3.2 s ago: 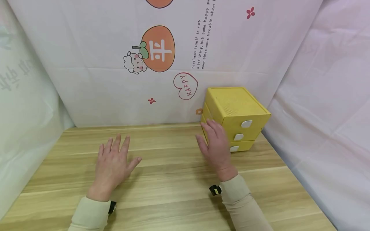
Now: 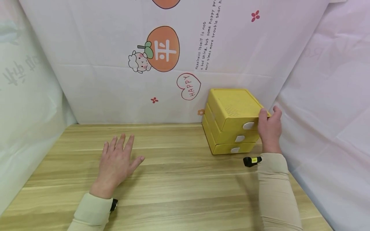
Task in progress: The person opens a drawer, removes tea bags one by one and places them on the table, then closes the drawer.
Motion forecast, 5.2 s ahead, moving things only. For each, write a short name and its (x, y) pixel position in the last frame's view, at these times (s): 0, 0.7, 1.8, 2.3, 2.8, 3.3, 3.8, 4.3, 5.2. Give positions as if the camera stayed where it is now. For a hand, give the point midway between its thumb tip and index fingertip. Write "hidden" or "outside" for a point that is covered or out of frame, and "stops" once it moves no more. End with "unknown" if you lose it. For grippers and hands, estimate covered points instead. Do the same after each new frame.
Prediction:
yellow three-drawer cabinet: (235, 120) (235, 120) (225, 121) (220, 122) (215, 121) (210, 122) (206, 122) (203, 122) (198, 122)
right hand: (275, 107) (270, 111) (259, 112) (254, 112) (248, 112) (242, 112) (237, 112) (233, 112) (228, 112)

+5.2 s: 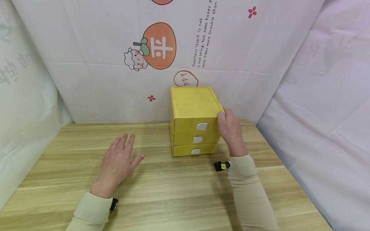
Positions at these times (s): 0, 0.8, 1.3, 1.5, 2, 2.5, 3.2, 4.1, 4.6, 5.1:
yellow three-drawer cabinet: (195, 120) (191, 120) (188, 120) (187, 120) (185, 121) (183, 121) (178, 121) (173, 121) (170, 121) (168, 121)
left hand: (142, 145) (142, 144) (147, 144) (148, 143) (152, 131) (155, 112) (161, 108) (155, 108) (154, 109) (151, 108)
right hand: (225, 109) (220, 109) (217, 110) (216, 109) (213, 110) (211, 109) (207, 110) (202, 111) (199, 112) (196, 113)

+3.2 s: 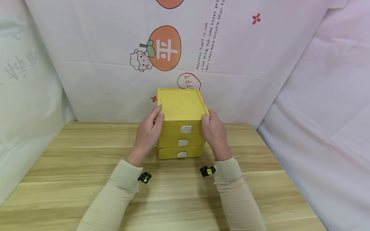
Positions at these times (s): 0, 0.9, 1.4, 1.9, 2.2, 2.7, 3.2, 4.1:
yellow three-drawer cabinet: (182, 122) (176, 122) (174, 122) stops
left hand: (165, 109) (160, 109) (158, 109) (155, 109) stops
right hand: (210, 112) (205, 113) (202, 114) (199, 115) (199, 114) (198, 114) (198, 114) (199, 108)

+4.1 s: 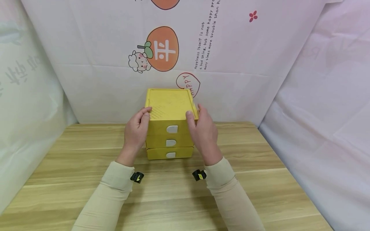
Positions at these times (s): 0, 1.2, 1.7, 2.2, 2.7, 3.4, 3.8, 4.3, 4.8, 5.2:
right hand: (197, 107) (171, 130) (171, 130) (172, 129) (172, 130) (172, 133) (172, 135) (173, 136) (173, 139) (173, 141)

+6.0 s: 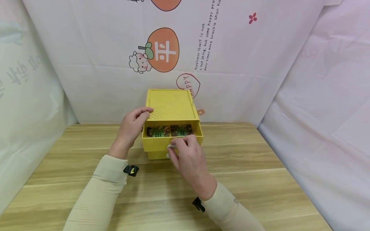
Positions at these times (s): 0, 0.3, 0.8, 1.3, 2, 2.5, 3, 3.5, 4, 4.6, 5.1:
yellow drawer with white handle: (172, 137) (172, 139) (172, 140) (172, 141) (172, 143) (173, 144) stops
right hand: (173, 147) (173, 149) (173, 152) (174, 154) (174, 157) (174, 160) (174, 161) (175, 164) stops

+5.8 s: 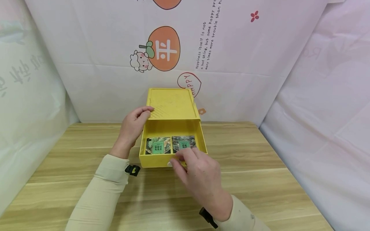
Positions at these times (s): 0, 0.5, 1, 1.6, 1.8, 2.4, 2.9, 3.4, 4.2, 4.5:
right hand: (178, 159) (185, 141) (185, 136) (184, 140) (185, 142) (188, 149) stops

